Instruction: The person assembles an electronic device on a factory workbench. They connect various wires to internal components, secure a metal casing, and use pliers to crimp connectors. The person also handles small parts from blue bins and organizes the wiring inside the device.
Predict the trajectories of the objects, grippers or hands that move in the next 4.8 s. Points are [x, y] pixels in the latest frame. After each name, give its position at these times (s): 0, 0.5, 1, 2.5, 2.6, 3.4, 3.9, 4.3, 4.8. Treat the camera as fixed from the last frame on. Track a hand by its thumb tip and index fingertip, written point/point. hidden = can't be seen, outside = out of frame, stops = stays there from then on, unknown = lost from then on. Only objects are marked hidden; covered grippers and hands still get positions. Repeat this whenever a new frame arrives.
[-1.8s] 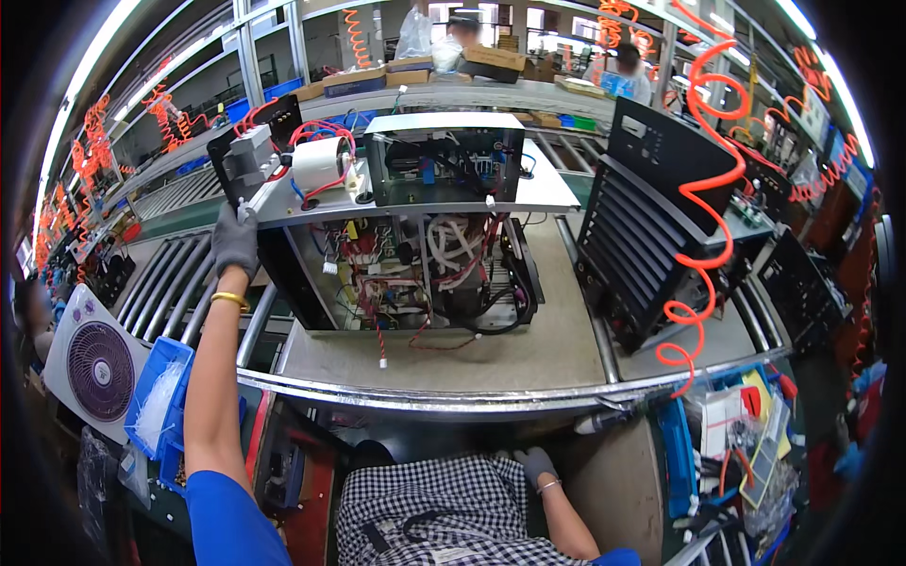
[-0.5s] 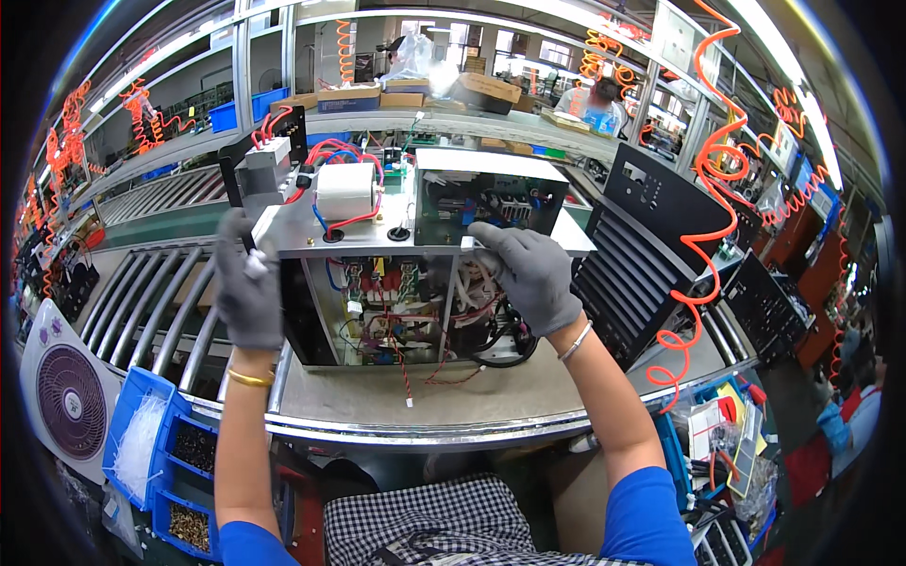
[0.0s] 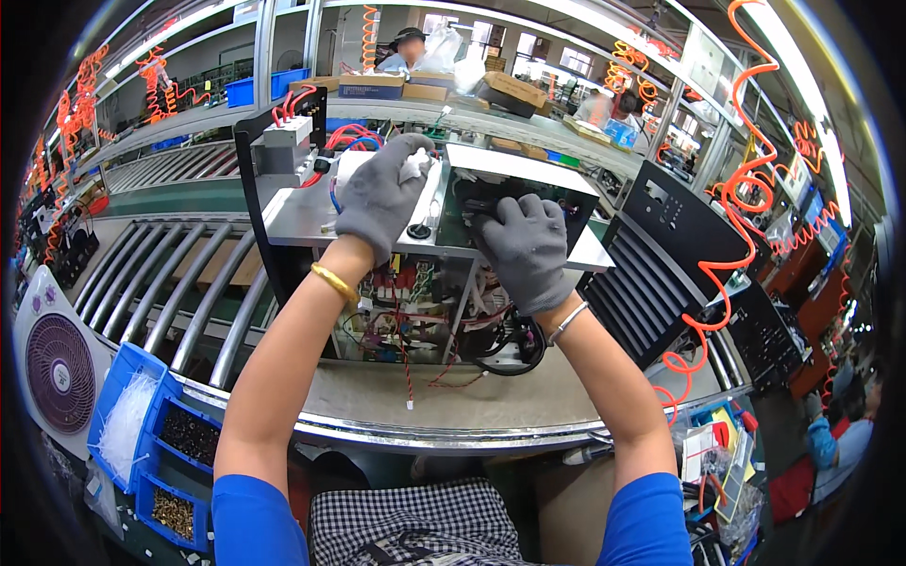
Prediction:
bundle of white cable ties: [416, 166] [425, 155] [433, 155] [411, 185] [426, 212] [483, 256] [471, 253] [506, 256] [513, 241]
left hand: [423, 168]/[424, 144] [443, 159]/[447, 152] [445, 159]/[447, 151] [430, 180]/[436, 166] [445, 197]/[452, 179] [476, 246]/[491, 213] [466, 251]/[468, 235] [512, 254]/[515, 233] [517, 240]/[507, 231]
right hand: [491, 236]/[487, 225] [486, 236]/[481, 219] [489, 233]/[478, 217] [529, 275]/[540, 245] [540, 274]/[553, 244] [546, 254]/[550, 242] [543, 263]/[541, 247] [540, 252]/[541, 247] [544, 253]/[545, 243]

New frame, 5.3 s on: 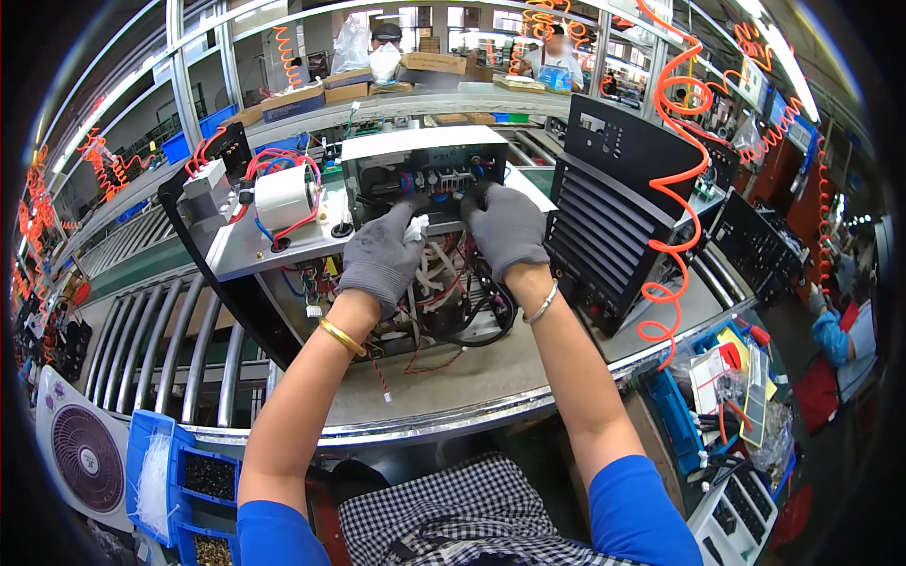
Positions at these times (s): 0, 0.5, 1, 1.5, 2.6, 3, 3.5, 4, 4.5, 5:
bundle of white cable ties: [418, 228] [421, 222] [425, 218] [381, 213] [366, 175] [345, 120] [356, 132] [361, 132] [361, 131] [348, 130]
left hand: [415, 231]/[416, 205] [419, 227]/[420, 203] [420, 220]/[411, 208] [392, 215]/[389, 200] [397, 160]/[387, 195] [364, 115]/[342, 118] [369, 130]/[361, 140] stops
right hand: [466, 201]/[479, 202] [468, 197]/[479, 199] [464, 194]/[477, 195] [419, 209]/[428, 189] [408, 201]/[413, 184] [434, 167]/[443, 162] [436, 164]/[452, 169] [433, 160]/[451, 161] [436, 163]/[449, 163] [485, 217]/[487, 209]

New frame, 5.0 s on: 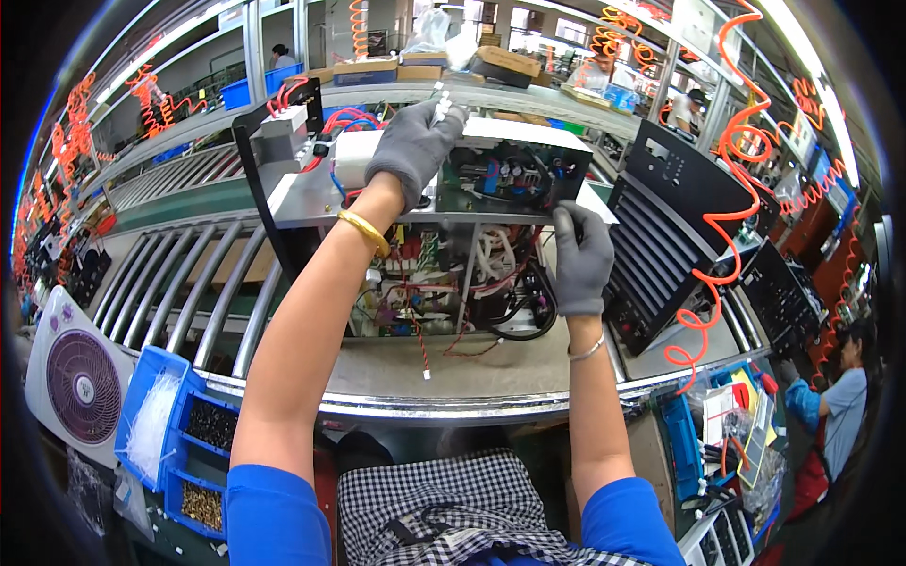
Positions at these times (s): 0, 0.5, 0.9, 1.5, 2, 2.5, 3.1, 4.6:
bundle of white cable ties: [442, 108] [348, 139] [376, 221] [394, 239] [407, 189] [408, 186] [408, 198] [381, 145]
red-black twisted wire with white plug: [420, 344] [420, 344] [402, 352] [426, 256] hidden hidden hidden [382, 182]
thin red wire with white plug: [473, 352] [473, 352] [473, 352] [473, 352] [473, 352] [473, 352] [473, 352] [450, 253]
left hand: [463, 110]/[457, 119] [372, 137]/[367, 132] [379, 215]/[384, 201] [393, 239]/[409, 224] [408, 191]/[416, 180] [407, 194]/[418, 179] [402, 198]/[412, 179] [365, 152]/[379, 130]
right hand: [556, 217]/[558, 210] [430, 300]/[432, 287] [409, 339]/[386, 317] [446, 266]/[440, 253] [425, 234]/[417, 238] [424, 224]/[416, 224] [447, 233]/[435, 227] [458, 260]/[456, 245]

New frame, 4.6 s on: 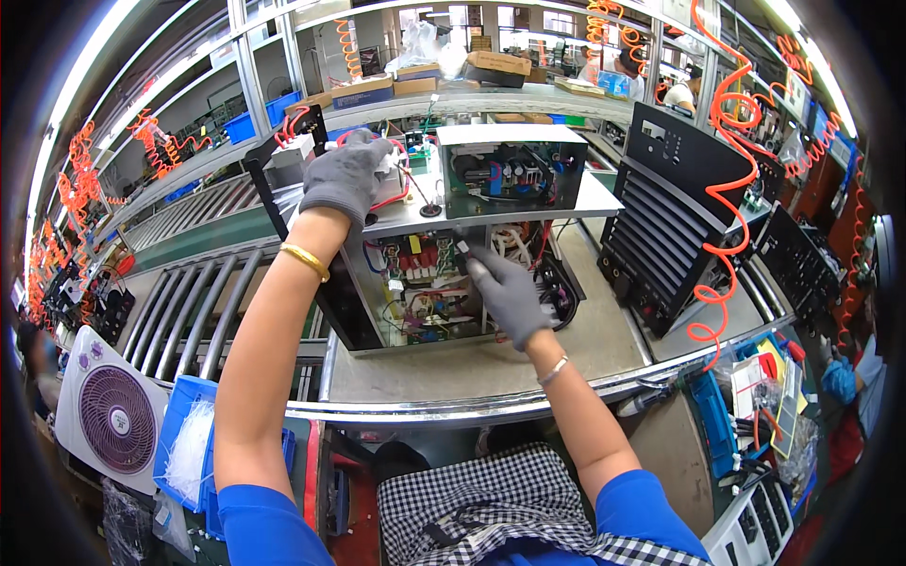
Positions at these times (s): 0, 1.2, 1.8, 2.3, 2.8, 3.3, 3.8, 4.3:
bundle of white cable ties: [388, 163] [418, 230] [428, 231] [413, 217] [420, 216] [419, 213] [425, 209] [418, 204]
red-black twisted wire with white plug: [394, 198] [361, 199] [361, 199] [361, 199] [361, 199] [361, 199] hidden hidden
left hand: [374, 171]/[385, 149] [425, 238]/[425, 204] [418, 237]/[429, 212] [411, 228]/[423, 187] [412, 223]/[419, 198] [408, 222]/[419, 196] [409, 218]/[422, 193] [427, 214]/[425, 188]
right hand: [475, 263]/[471, 249] [449, 240]/[449, 235] [445, 231]/[439, 234] [442, 236]/[433, 231] [441, 241]/[432, 238] [437, 231]/[430, 232] [435, 238]/[427, 227] [439, 236]/[433, 238]

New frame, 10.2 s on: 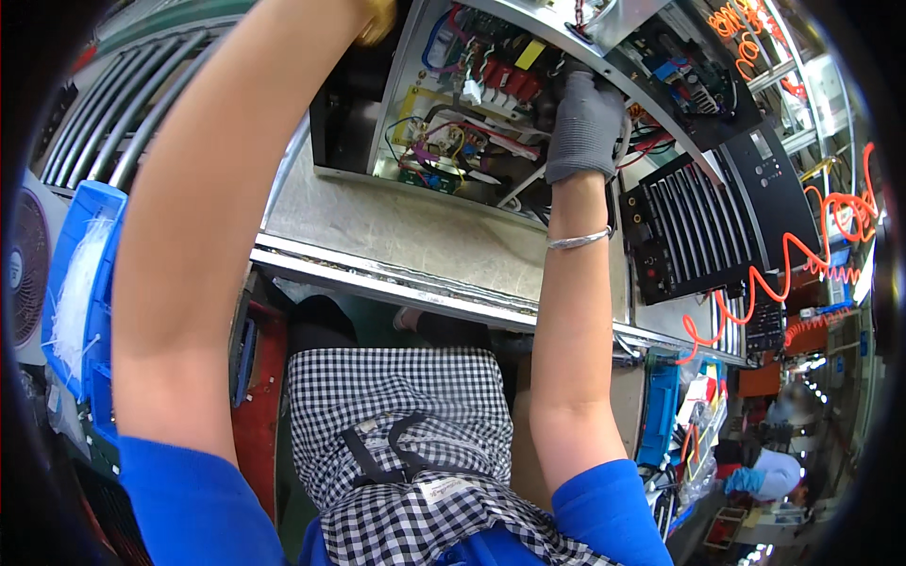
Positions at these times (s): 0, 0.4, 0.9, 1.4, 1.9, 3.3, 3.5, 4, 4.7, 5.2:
bundle of white cable ties: hidden [458, 96] [437, 58] [414, 137] [398, 124] [431, 22] [418, 73] [389, 132] [397, 127] [419, 10]
left hand: outside [451, 98]/[495, 65] [471, 70]/[457, 75] [464, 15]/[460, 49] [452, 7]/[452, 28] [464, 41]/[437, 50] [470, 34]/[458, 51] [426, 7]/[420, 35] [454, 3]/[441, 29] [471, 8]/outside
right hand: [590, 69]/[571, 85] [546, 143]/[536, 132] [493, 243]/[485, 234] stops

